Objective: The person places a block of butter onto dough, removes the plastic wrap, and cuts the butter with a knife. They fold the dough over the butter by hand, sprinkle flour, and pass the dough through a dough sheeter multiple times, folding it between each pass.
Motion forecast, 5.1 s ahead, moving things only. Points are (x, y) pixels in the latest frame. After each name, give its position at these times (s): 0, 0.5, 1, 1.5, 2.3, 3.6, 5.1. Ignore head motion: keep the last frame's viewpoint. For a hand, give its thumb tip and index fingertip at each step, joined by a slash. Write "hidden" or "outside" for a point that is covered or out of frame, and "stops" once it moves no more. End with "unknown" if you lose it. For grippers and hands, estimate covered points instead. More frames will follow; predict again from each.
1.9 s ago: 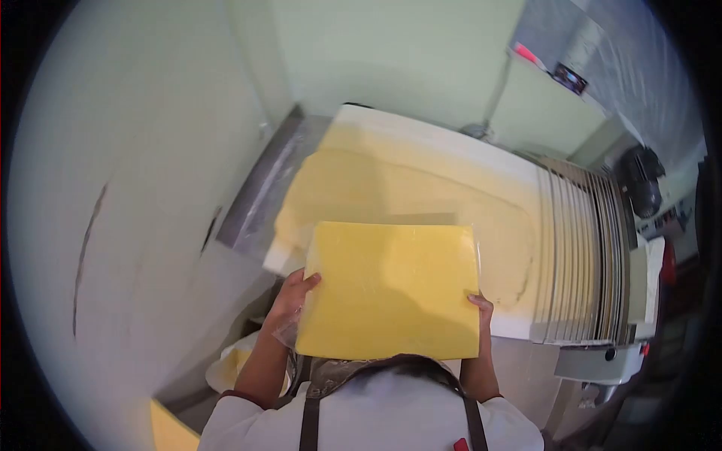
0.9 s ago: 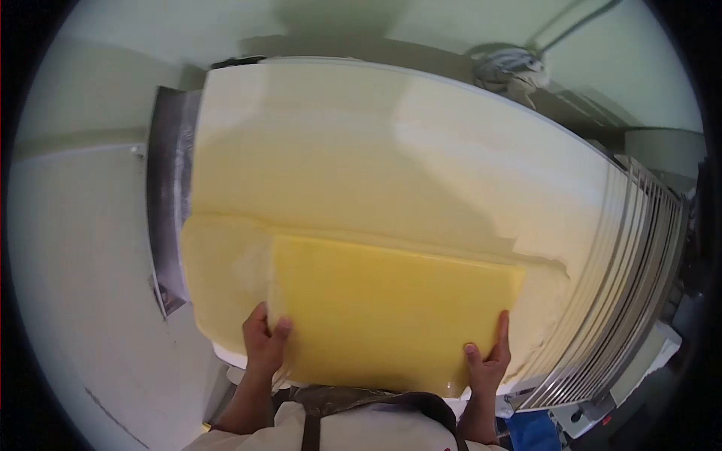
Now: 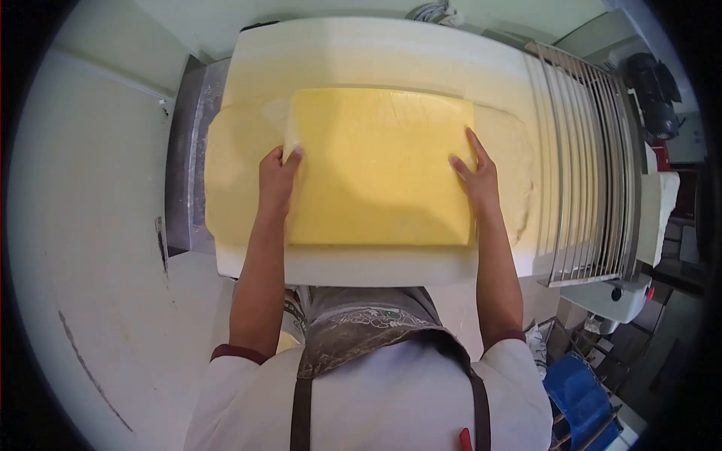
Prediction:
clear plastic wrap: (372, 167) (367, 166) (367, 166) (367, 166) (367, 166) (325, 160) (353, 168)
green-handled knife: hidden hidden hidden hidden (599, 288) (306, 190) (340, 56)
left hand: (300, 147)/(303, 146) (279, 173)/(263, 150) (478, 141)/(467, 110) (382, 183)/(357, 157) (238, 195)/(246, 200) (263, 169)/(261, 179) (270, 182)/(264, 200)
right hand: (452, 158)/(467, 130) (507, 275)/(523, 264) (540, 244)/(545, 242) (553, 219)/(558, 218) (610, 283)/(609, 277) (320, 175)/(288, 172) (330, 82)/(322, 82)

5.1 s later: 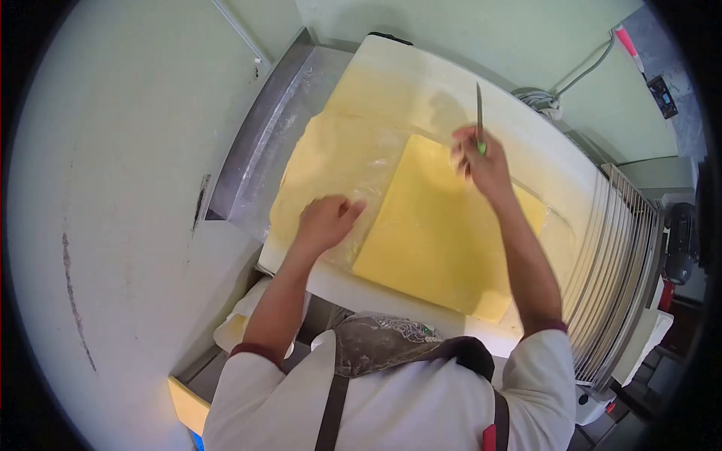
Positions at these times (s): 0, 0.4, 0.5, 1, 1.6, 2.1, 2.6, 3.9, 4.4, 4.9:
green-handled knife: (479, 126) (461, 182) (454, 187) (423, 198) (409, 201) (571, 295) (556, 302) (545, 244) (531, 289) (510, 349)
left hand: (360, 204)/(344, 216) (362, 162)/(358, 178) (355, 159)/(353, 176) (366, 161)/(360, 183) (361, 161)/(351, 174) (409, 209)/(405, 172) (426, 218)/(421, 181) (543, 240)/(550, 212) (540, 241)/(550, 215) (464, 242)/(468, 211)
right hand: (460, 145)/(452, 140) (453, 199)/(452, 191) (449, 203)/(446, 192) (434, 219)/(429, 197) (445, 223)/(426, 203) (576, 308)/(575, 294) (554, 321)/(558, 307) (544, 255)/(549, 236) (530, 304)/(535, 284) (515, 363)/(517, 342)

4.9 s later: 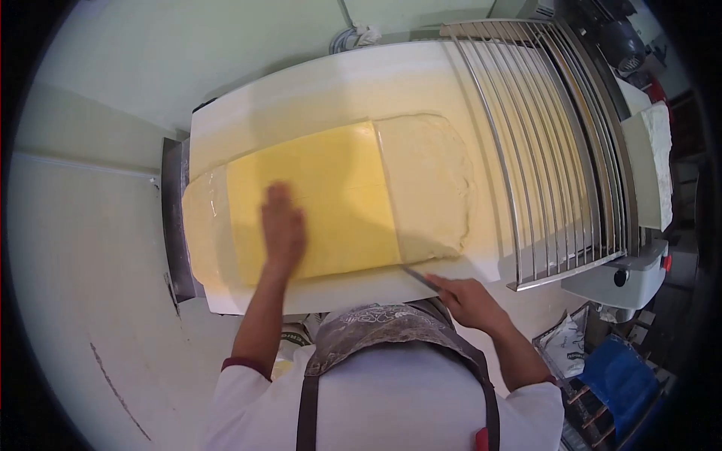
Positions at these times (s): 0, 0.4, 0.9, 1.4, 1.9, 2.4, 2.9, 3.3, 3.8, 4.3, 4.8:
yellow butter slab: (312, 203) (312, 203) (312, 203) (312, 203) (312, 203) (312, 203) (312, 203) (312, 203) (312, 203) (300, 198) (329, 187)
clear plastic wrap: (307, 205) (299, 211) (280, 226) (295, 265) (257, 238) (274, 175) (277, 183) (258, 190) (247, 201) (194, 228) (242, 203)
green-handled knife: (426, 282) (402, 92) (379, 92) stops
left hand: (293, 212)/(274, 188) (214, 243)/(216, 238) (222, 280)/(225, 284) (246, 340)/(245, 337) (203, 199)/(201, 191) (203, 123)/(206, 127) (205, 142)/(215, 143) (195, 160)/(200, 160) (196, 158)/(202, 168) (186, 201)/(201, 215) (281, 136)/(303, 180)
right hand: (448, 294)/(432, 270) (417, 108)/(409, 91) (356, 222)/(341, 173) (360, 338)/(355, 335) (322, 239)/(322, 218) (325, 121)/(333, 116) (315, 85)/(313, 83) (317, 83)/(318, 81) (285, 171)/(284, 142) (260, 205)/(276, 170) (363, 248)/(385, 236)

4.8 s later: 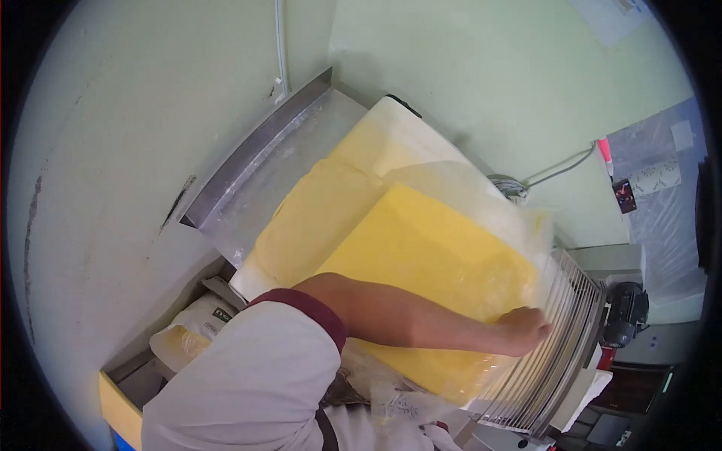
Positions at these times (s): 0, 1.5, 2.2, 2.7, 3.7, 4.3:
clear plastic wrap: (440, 282) (428, 308) (430, 305) (414, 291) (365, 249) (122, 222)
left hand: (556, 326)/(530, 340) (410, 240)/(415, 211) (416, 249)/(422, 221) (443, 371)/(458, 363) (386, 171)/(381, 177) (105, 277)/(113, 263)
right hand: (436, 352)/(440, 347) (423, 322)/(420, 314) (536, 371)/(541, 353) (465, 366)/(464, 372) (340, 361)/(341, 353) (65, 354)/(66, 341)

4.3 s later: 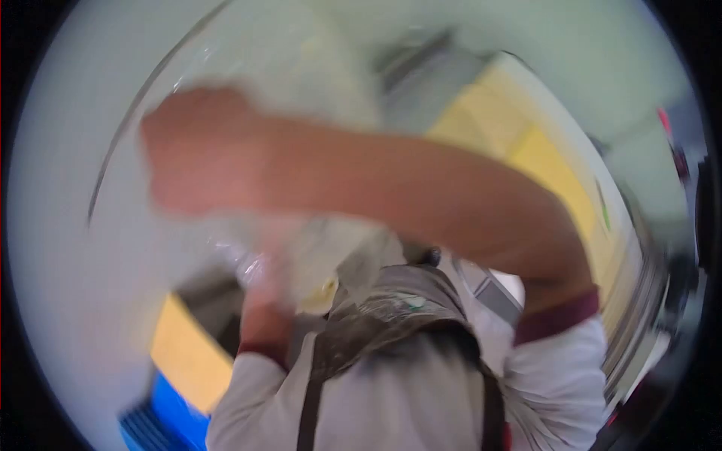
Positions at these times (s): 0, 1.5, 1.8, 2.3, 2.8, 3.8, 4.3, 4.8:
clear plastic wrap: (282, 101) (306, 310) (314, 294) (310, 294) hidden hidden hidden hidden
pale dough sheet: (525, 152) (525, 152) (525, 152) (525, 152) (525, 152) (561, 251) (584, 234) (569, 204)
left hand: (260, 138)/(275, 128) (298, 313)/(298, 314) (283, 259)/(278, 260) (309, 259)/(304, 253) (267, 220)/(267, 224) (609, 267)/(603, 254) (640, 246)/(633, 239) (583, 148)/(582, 144)
right hand: (184, 182)/(195, 169) (366, 258)/(367, 257) (361, 263)/(363, 261) (379, 269)/(383, 266) (501, 276)/(501, 268) (586, 298)/(584, 296) (602, 298)/(606, 294) (581, 249)/(591, 240)

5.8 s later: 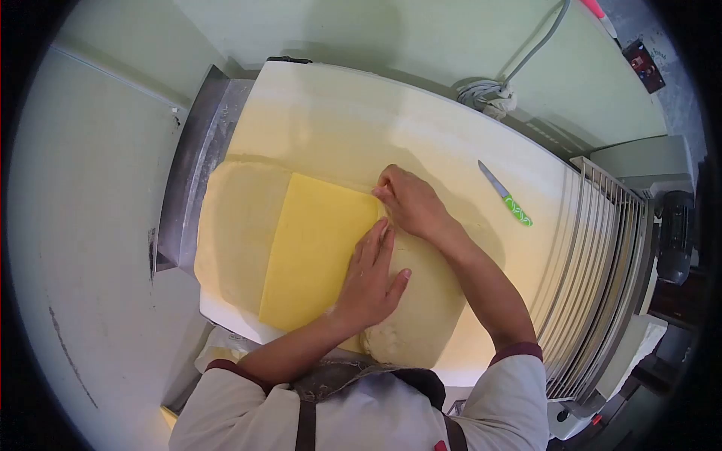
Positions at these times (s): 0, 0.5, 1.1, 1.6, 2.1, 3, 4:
pale dough sheet: (352, 265) (362, 267) (367, 271) (372, 273) (371, 272) (393, 283) (364, 327)
left hand: (401, 270)/(392, 231) (389, 205)/(387, 194) (403, 199)/(395, 197) (429, 206)/(425, 203) (444, 213)/(439, 211) (488, 226)/(481, 223) (410, 365)/(410, 352)
right hand: (383, 188)/(391, 185) (395, 205)/(397, 198) (415, 202)/(418, 203) (442, 213)/(442, 209) (465, 221)/(465, 218) (486, 334)/(482, 324) (436, 350)/(445, 325)

